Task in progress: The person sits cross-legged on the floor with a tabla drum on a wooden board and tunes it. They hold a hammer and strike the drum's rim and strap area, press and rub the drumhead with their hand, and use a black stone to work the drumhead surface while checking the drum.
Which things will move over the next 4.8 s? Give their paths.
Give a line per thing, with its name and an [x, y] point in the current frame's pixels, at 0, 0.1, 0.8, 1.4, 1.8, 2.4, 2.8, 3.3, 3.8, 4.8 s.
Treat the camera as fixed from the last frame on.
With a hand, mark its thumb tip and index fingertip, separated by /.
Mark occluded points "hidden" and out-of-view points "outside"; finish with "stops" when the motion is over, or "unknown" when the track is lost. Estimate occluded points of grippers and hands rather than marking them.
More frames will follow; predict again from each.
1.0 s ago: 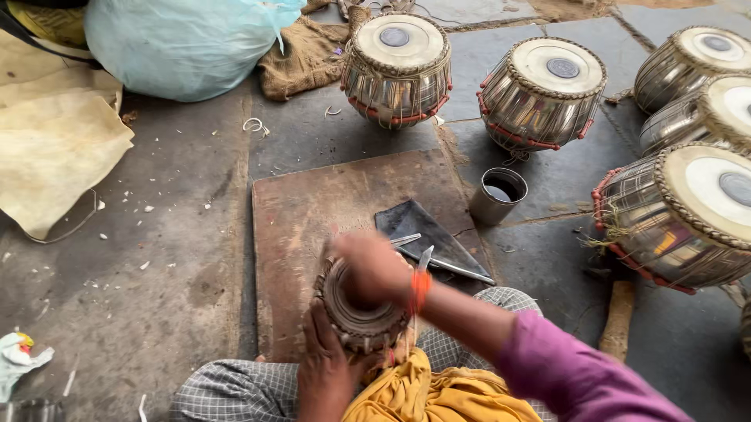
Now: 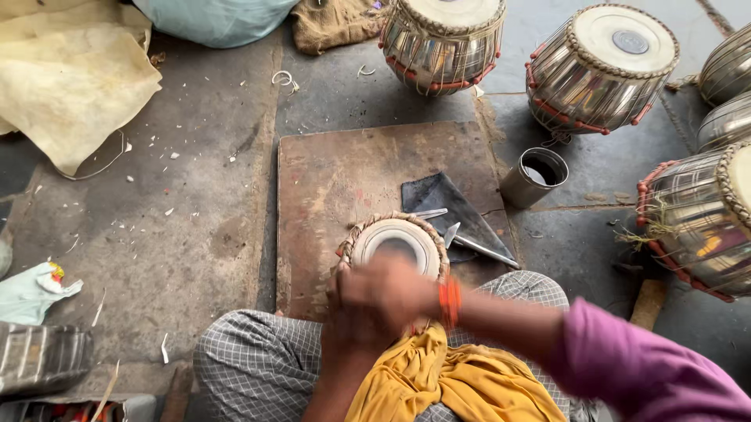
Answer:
smooth black stone: hidden hidden hidden hidden hidden hidden hidden hidden [367, 395] [388, 393]
left hand: [397, 315]/[353, 268] [400, 317]/[347, 266] [389, 318]/[337, 248] [402, 328]/[340, 256] [409, 321]/[336, 265] [406, 323]/[358, 257] [402, 318]/[343, 253] [431, 378]/[410, 333] [389, 383]/[385, 379] [412, 395]/[406, 386]
right hand: [361, 299]/[341, 285] [363, 286]/[347, 267] [371, 263]/[374, 245] [386, 270]/[376, 245] [379, 271]/[361, 234] [352, 246]/[350, 228] [373, 225]/[378, 205] [405, 306]/[395, 261] [380, 338]/[366, 278] [407, 299]/[395, 257]

